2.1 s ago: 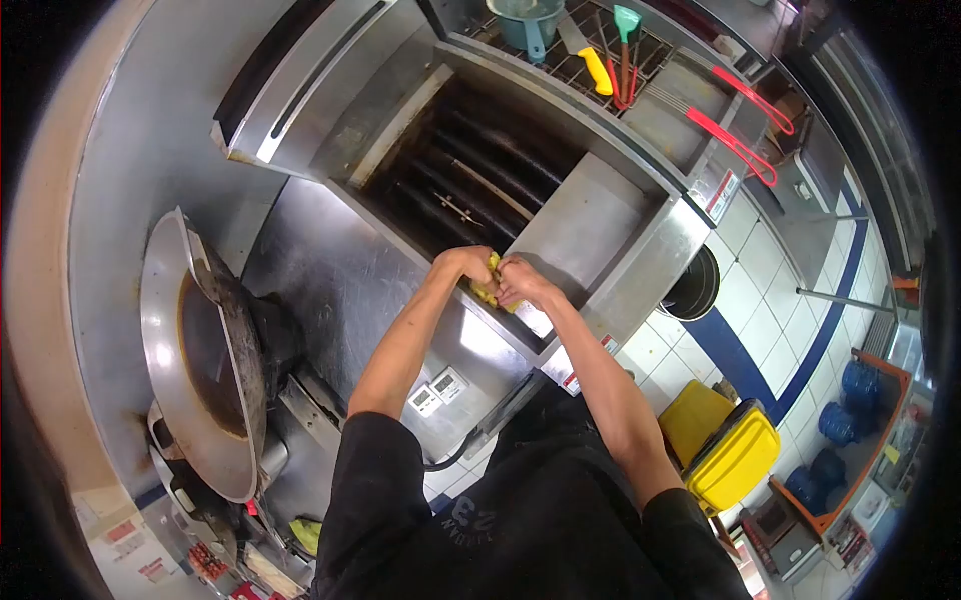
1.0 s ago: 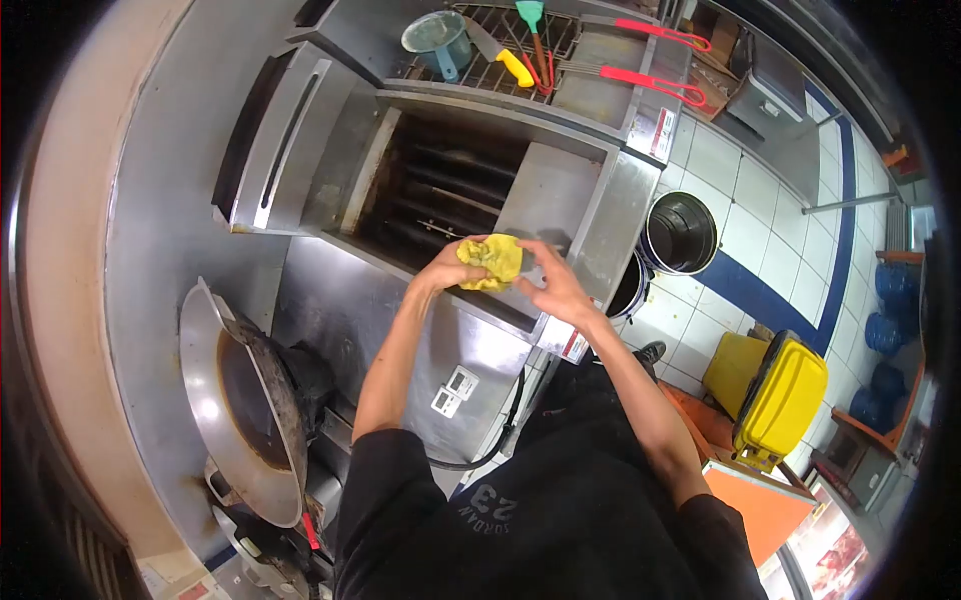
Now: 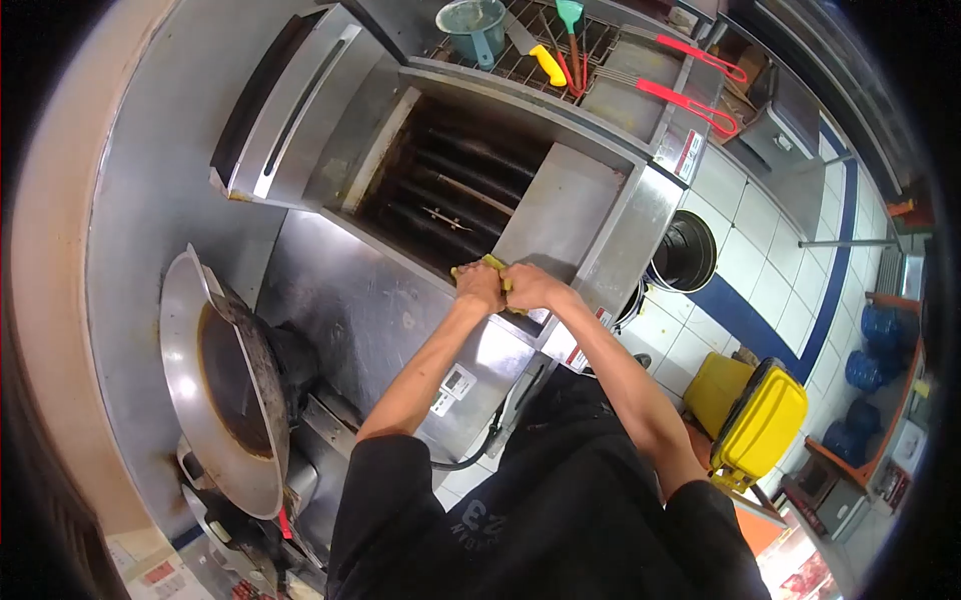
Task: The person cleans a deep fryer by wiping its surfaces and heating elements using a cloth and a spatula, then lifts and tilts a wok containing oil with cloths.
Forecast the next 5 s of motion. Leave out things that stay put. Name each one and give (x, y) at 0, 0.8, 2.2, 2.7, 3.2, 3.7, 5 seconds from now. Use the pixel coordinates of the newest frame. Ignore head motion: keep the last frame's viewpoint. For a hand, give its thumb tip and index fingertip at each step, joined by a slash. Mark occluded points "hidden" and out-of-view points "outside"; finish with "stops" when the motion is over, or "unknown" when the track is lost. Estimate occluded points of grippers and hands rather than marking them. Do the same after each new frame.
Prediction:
yellow cloth: (494, 276) (524, 246) (528, 262) (727, 295) (845, 352) (763, 419) (800, 408)
yellow trash bin lid: (763, 426) (763, 426) (763, 426) (783, 428) (766, 425) (773, 477) (768, 437)
left hand: (499, 297)/(485, 273) (526, 258)/(518, 249) (524, 264)/(537, 250) (752, 303)/(748, 290) (855, 366)/(857, 348) (785, 426)/(783, 416) (831, 449)/(831, 441)
right hand: (516, 297)/(507, 290) (714, 411)/(710, 399) (709, 440)/(709, 430) (789, 409)/(787, 404) (804, 399)/(803, 400) (803, 494)/(808, 490) (808, 417)/(811, 413)

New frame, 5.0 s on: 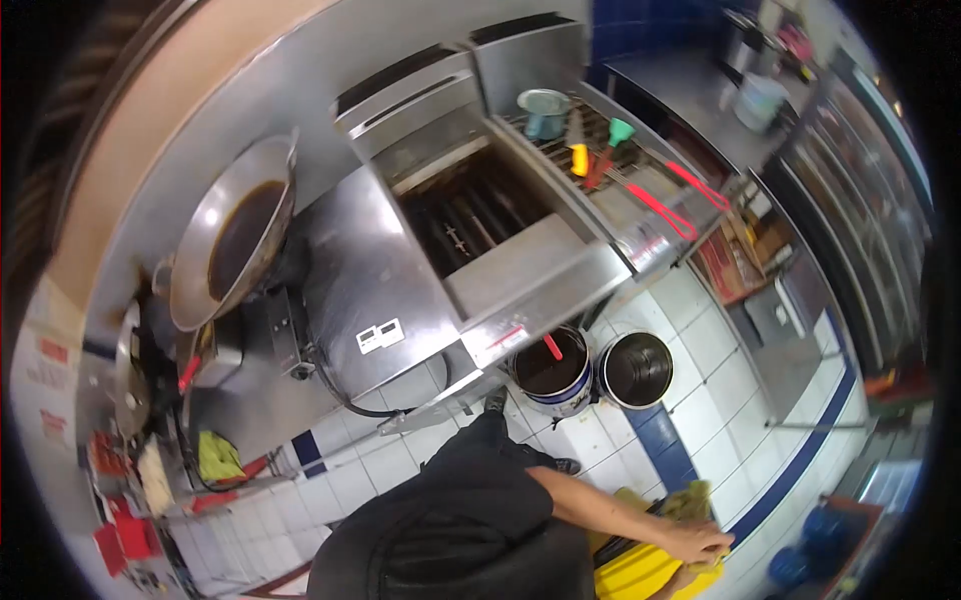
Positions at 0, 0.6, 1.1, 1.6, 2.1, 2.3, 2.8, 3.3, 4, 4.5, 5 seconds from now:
yellow cloth: (688, 510) (486, 342) (334, 298) (355, 294) (364, 296) (361, 287) (351, 287) stops
left hand: (713, 559)/(714, 548) (453, 303)/(453, 292) (331, 272)/(323, 254) (368, 261)/(364, 253) (364, 260)/(358, 251) (368, 257)/(360, 246) (514, 426)/(521, 424) (558, 377)/(552, 379) (564, 359)/(559, 365) (573, 424)/(577, 417) (607, 149)/(605, 150)
right hand: (702, 552)/(707, 551) (492, 352)/(492, 347) (362, 261)/(365, 242) (560, 458)/(552, 461) (551, 502)/(543, 508) (554, 479)/(547, 484) (541, 491)/(537, 491) (514, 513)/(508, 512) (512, 515)/(506, 517) (551, 480)/(543, 483) (593, 269)/(607, 263)

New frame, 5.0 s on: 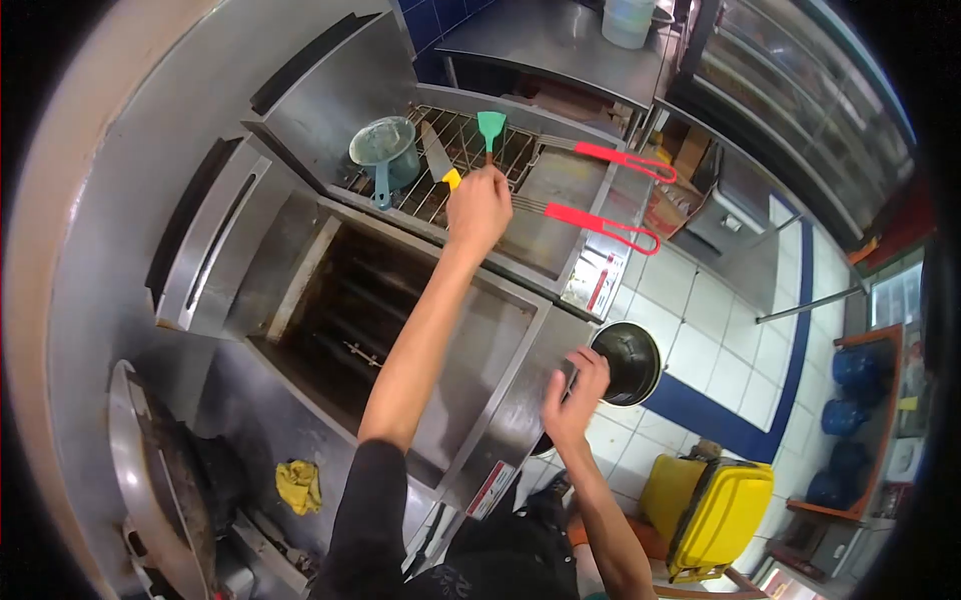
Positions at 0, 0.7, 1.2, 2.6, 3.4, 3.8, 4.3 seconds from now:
green spatula with wooden handle: (490, 150) (503, 143) (420, 311) (385, 321) (378, 316) (434, 346) (371, 308)
left hand: (501, 182)/(498, 183) (486, 164)/(481, 168) (349, 386)/(331, 380) (373, 324)/(369, 318) (364, 318)/(361, 314) (407, 359)/(407, 346) (358, 312)/(356, 303)
right hand: (559, 374)/(573, 357) (523, 350)/(532, 331) stops

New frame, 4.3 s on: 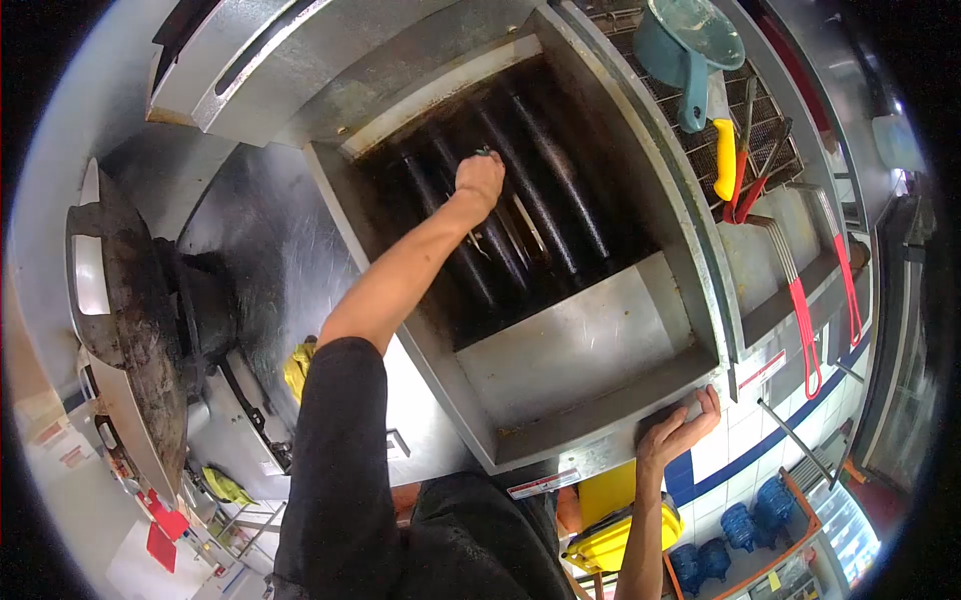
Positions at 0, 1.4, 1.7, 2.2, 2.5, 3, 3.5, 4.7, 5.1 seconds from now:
green spatula with wooden handle: (485, 153) (517, 204) (489, 157) (526, 219) (495, 159) (539, 263) (487, 168) (523, 244) (540, 243)
left hand: (489, 171)/(490, 156) (499, 223)/(508, 204) (490, 176)/(491, 161) (499, 236)/(515, 212) (493, 187)/(496, 173) (515, 269)/(535, 245) (456, 153)/(461, 140) (509, 226)/(505, 230) (510, 247)/(512, 247)

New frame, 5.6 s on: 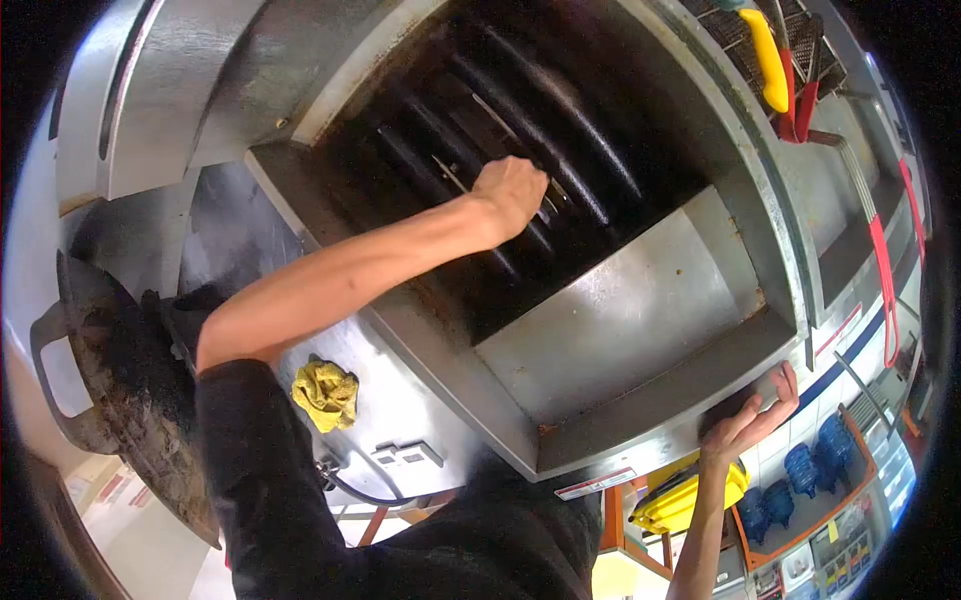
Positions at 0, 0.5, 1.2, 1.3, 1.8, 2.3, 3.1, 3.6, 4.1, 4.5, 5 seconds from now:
green spatula with wooden handle: (547, 198) (550, 197) (554, 196) (536, 188) (546, 195) (535, 174) (442, 111) (552, 203) (469, 100) (561, 220) (484, 106)
left hand: (522, 195)/(521, 201) (550, 232)/(549, 236) (523, 213)/(525, 209) (488, 179)/(498, 170) (514, 196)/(520, 189) (501, 153)/(513, 148) (424, 89)/(421, 84) (529, 211)/(534, 207) (463, 114)/(458, 123) (537, 224)/(534, 227) (477, 128)/(468, 136)

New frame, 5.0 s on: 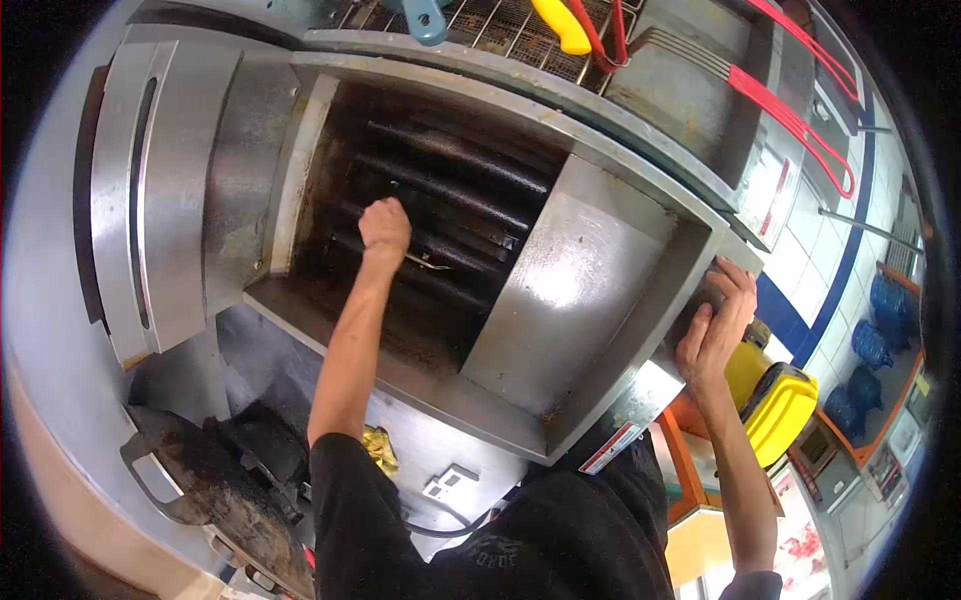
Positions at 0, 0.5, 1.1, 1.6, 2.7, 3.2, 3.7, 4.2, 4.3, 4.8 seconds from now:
green spatula with wooden handle: (392, 187) (476, 249) (443, 230) (416, 215) (419, 357) (443, 392) outside hidden hidden hidden
left hand: (394, 207)/(392, 216) (460, 264)/(459, 264) (442, 237)/(440, 242) (410, 226)/(400, 237) (395, 436)/(396, 424) (434, 467)/(438, 449) (625, 43)/(664, 66) (749, 299)/(712, 229) (713, 508)/(702, 474) outside/(653, 576)
right hand: (709, 304)/(715, 276) (711, 305)/(717, 276) (710, 309)/(715, 278) (710, 306)/(715, 278) (716, 320)/(729, 294) (725, 476)/(739, 461) (709, 540)/(710, 536) (716, 517)/(712, 515) (724, 508)/(720, 506) (756, 476)/(755, 470)

